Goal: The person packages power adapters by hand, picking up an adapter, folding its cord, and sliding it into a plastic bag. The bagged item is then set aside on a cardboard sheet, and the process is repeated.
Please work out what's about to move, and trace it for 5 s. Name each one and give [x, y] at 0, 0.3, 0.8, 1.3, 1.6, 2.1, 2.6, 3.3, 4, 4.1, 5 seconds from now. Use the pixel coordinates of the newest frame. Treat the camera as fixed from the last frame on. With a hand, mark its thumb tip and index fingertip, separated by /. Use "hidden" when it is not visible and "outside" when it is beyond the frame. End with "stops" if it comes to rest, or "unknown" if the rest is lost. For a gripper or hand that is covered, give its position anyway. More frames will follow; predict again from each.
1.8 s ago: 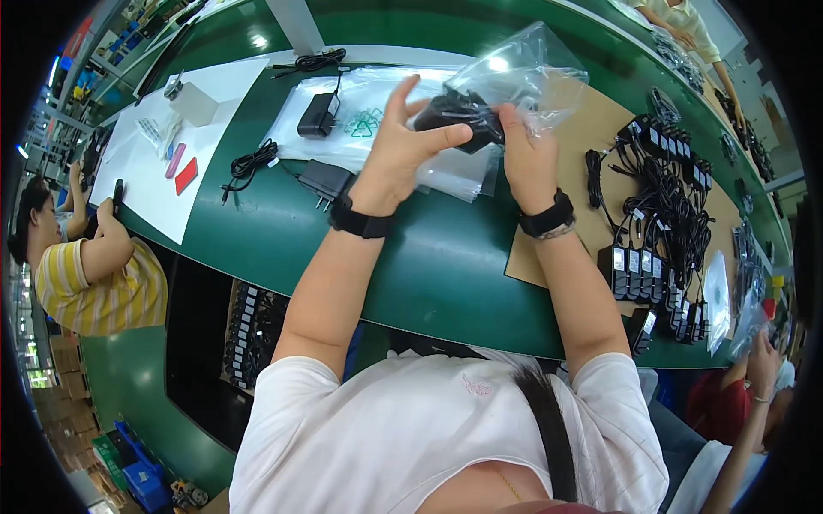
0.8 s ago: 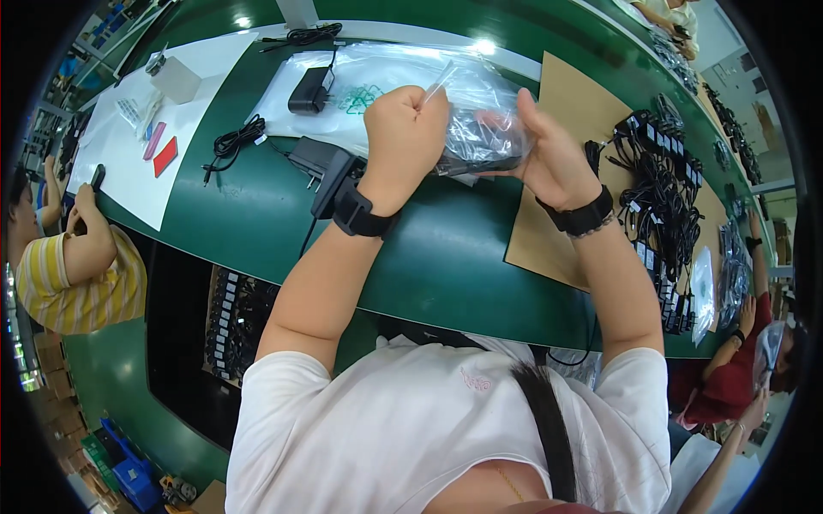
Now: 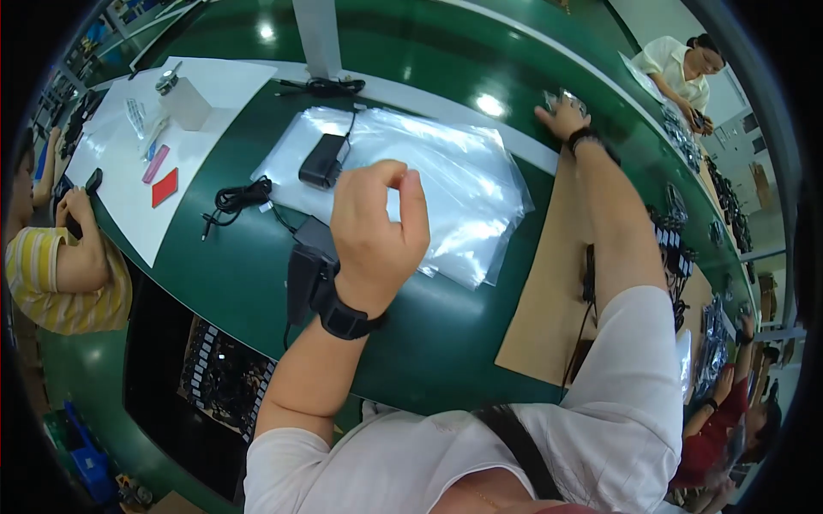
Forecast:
bagged black power adapter: [566, 104] [680, 245] stops
black power adapter with cord: [591, 355] [591, 355] [585, 359] [619, 328] [521, 233] [491, 241] [486, 243] [485, 270] [521, 264] [560, 254] [619, 255]
left hand: [412, 176]/[406, 168] [414, 191]/[391, 135] [534, 359]/[536, 240] [568, 244]/[572, 277] [526, 190]/[515, 183] [523, 251]/[497, 207] [519, 270]/[497, 221] [522, 296]/[493, 244] [543, 281]/[529, 240] [534, 241]/[527, 210] [418, 210]/[411, 209]
right hand: [545, 112]/[554, 99] [588, 147]/[589, 131] [609, 266]/[614, 225] [724, 319]/[723, 247] [621, 356]/[615, 306] [523, 279]/[535, 231] [505, 298]/[514, 251] [513, 278]/[500, 255] [514, 297]/[538, 258] [555, 282]/[568, 260] [616, 273]/[609, 254]

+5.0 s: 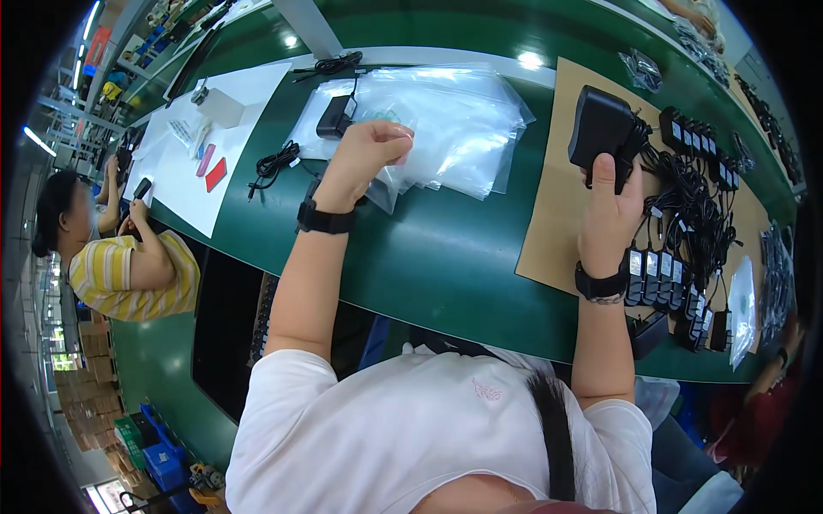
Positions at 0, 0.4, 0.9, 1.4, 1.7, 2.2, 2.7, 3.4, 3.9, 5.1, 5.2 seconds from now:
black power adapter with cord: [604, 131] [506, 149] [521, 146] [516, 140] [508, 139] [473, 136] [429, 135] [351, 133] [391, 128] [384, 124] [409, 121]
clear plastic bag: [392, 167] [423, 171] [431, 156] [469, 188] [464, 187] [424, 161] [429, 107] [364, 141] [418, 139] [421, 102] [445, 97]
left hand: [413, 138]/[410, 140] [460, 130]/[434, 124] [455, 168]/[448, 170] [500, 196]/[468, 187] [486, 157]/[464, 165] [479, 156]/[468, 160] [509, 170]/[500, 167] [441, 101]/[460, 98] [464, 142]/[472, 131] [460, 139]/[459, 112] [465, 139]/[462, 114]
right hand: [609, 152]/[605, 142] [555, 153]/[533, 155] [557, 152]/[545, 153] [560, 147]/[534, 144] [544, 146]/[550, 134] [483, 197]/[487, 168] [496, 143]/[509, 119] [466, 150]/[477, 109] [472, 155]/[478, 130] [506, 119]/[481, 117] [509, 125]/[495, 124]

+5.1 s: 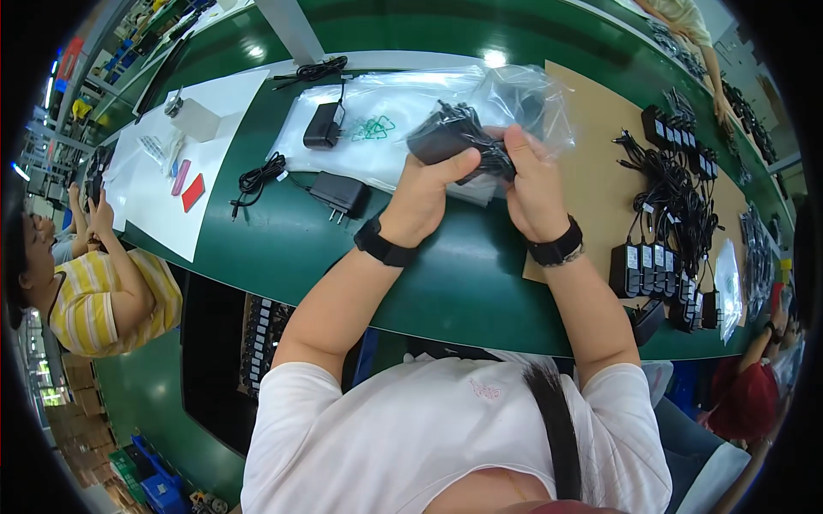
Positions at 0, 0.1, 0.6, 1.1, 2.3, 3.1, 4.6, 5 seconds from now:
black power adapter with cord: [458, 141] [475, 139] [471, 169] [466, 182] [452, 8] [606, 65] stops
clear plastic bag: [502, 122] [516, 117] [486, 133] [479, 159] [446, 10] [606, 65] stops
black power adapter with cord: [653, 125] [653, 125] [653, 125] [653, 125] hidden [650, 117] [678, 135] [453, 69]
left hand: [471, 149]/[466, 120] [475, 149]/[467, 122] [469, 145]/[467, 145] [458, 142]/[460, 136] [350, 105]/[347, 108] [367, 108]/[379, 129] [633, 45]/[621, 20] [427, 26]/[443, 18]
right hand: [516, 128]/[487, 125] [517, 134]/[500, 132] [505, 136]/[482, 141] [504, 138]/[483, 142] [509, 30]/[496, 23] [646, 120]/[661, 107] [582, 202]/[641, 80] [535, 160]/[520, 136]

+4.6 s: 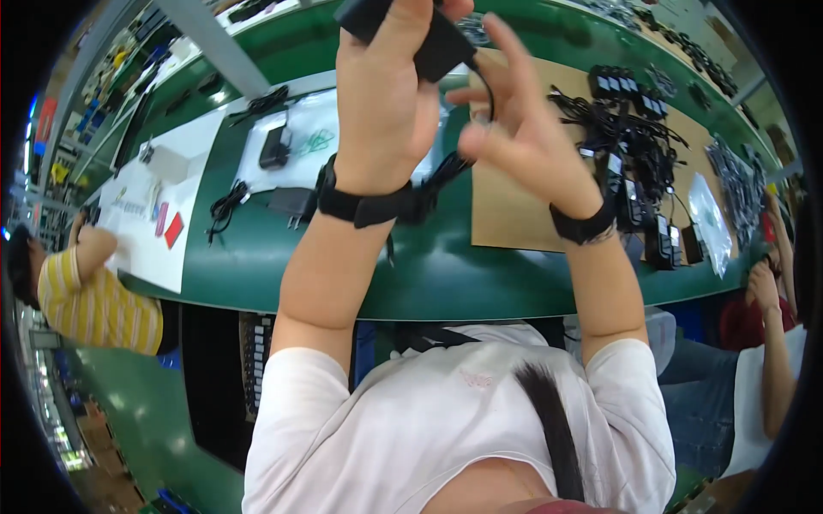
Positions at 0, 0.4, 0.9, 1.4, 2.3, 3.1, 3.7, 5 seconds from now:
black power adapter with cord: [409, 28] [312, 76] [403, 143] [397, 150] [391, 151] [491, 104] [475, 102] hidden
clear plastic bag: hidden hidden hidden hidden hidden [367, 150] [350, 148] [384, 146]
left hand: outside [297, 50]/[316, 39] [428, 142]/[414, 136] [425, 148]/[401, 145] [427, 154]/[409, 144] [371, 157]/[362, 157] [334, 141]/[334, 152] [411, 148]/[405, 150]
right hand: [457, 142]/[492, 23] [443, 133]/[429, 118] [437, 155]/[426, 129] [439, 183]/[424, 134] [437, 152]/[422, 150] [492, 105]/[494, 119] [473, 110]/[472, 116] [413, 173]/[416, 161]

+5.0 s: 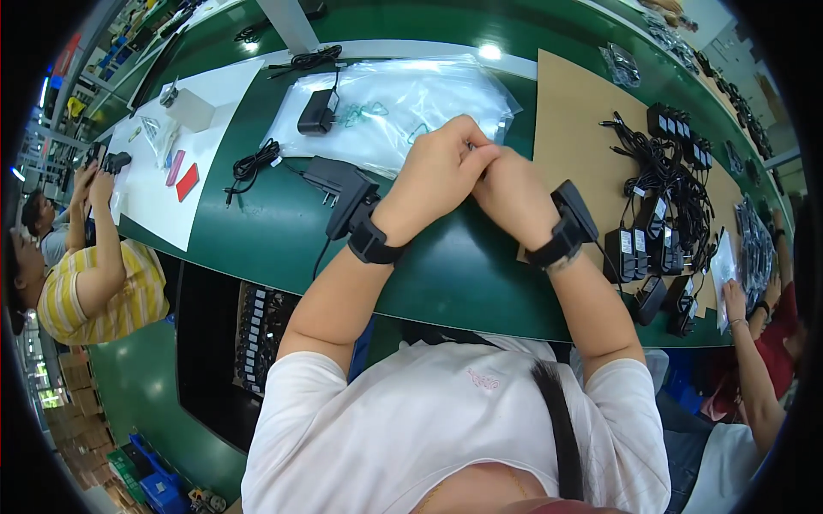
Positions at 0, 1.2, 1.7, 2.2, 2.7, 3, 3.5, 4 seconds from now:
black power adapter with cord: hidden [472, 104] [448, 116] [440, 133] [397, 109] [429, 114] [454, 141] [465, 149]
clear plastic bag: [453, 135] [486, 122] [469, 130] [469, 141] [436, 91] [471, 96] [470, 128] [477, 133]
left hand: [486, 147]/[477, 147] [458, 115]/[474, 133] [452, 116]/[440, 88] [462, 132]/[461, 115] [408, 98]/[409, 83] [449, 119]/[440, 93] [467, 126]/[458, 117] [441, 108]/[457, 114]
right hand: [475, 170]/[480, 158] [472, 125]/[487, 104] [460, 134]/[470, 109] [466, 144]/[467, 110] [579, 88]/[580, 78] [496, 107]/[461, 96] [486, 127]/[478, 122] [502, 107]/[479, 116]

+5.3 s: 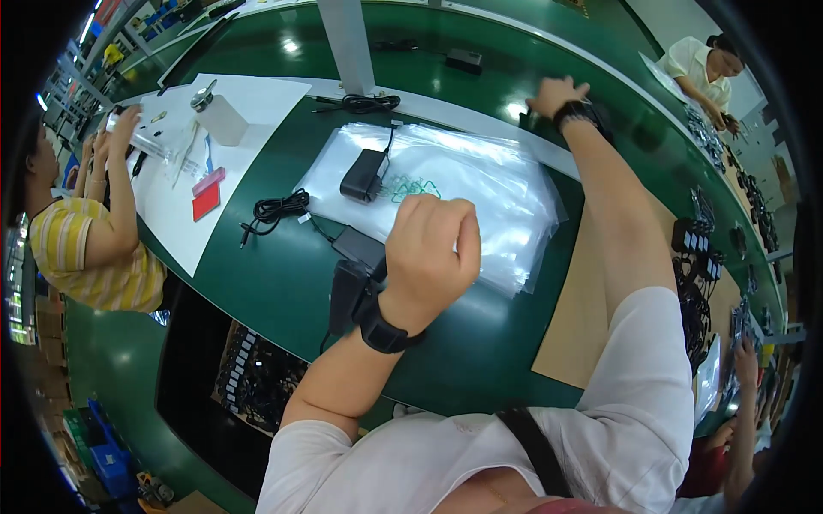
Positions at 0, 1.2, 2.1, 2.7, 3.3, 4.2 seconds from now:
black power adapter with cord: [540, 113] [663, 199] [663, 199] [663, 199] [663, 199] hidden
clear plastic bag: [540, 113] [663, 199] [663, 199] [663, 199] [663, 199] hidden
black power adapter with cord: hidden [470, 111] [496, 228] [492, 234] [480, 230] [624, 172]
left hand: [461, 212]/[466, 209] [561, 183]/[555, 147] [536, 253]/[539, 235] [541, 286]/[541, 256] [538, 289]/[519, 248] [488, 226]/[471, 206]
right hand: [530, 102]/[546, 91] [590, 235]/[608, 127] [565, 240]/[539, 207] [547, 252]/[532, 207] [537, 249]/[516, 247] [648, 233]/[628, 230]

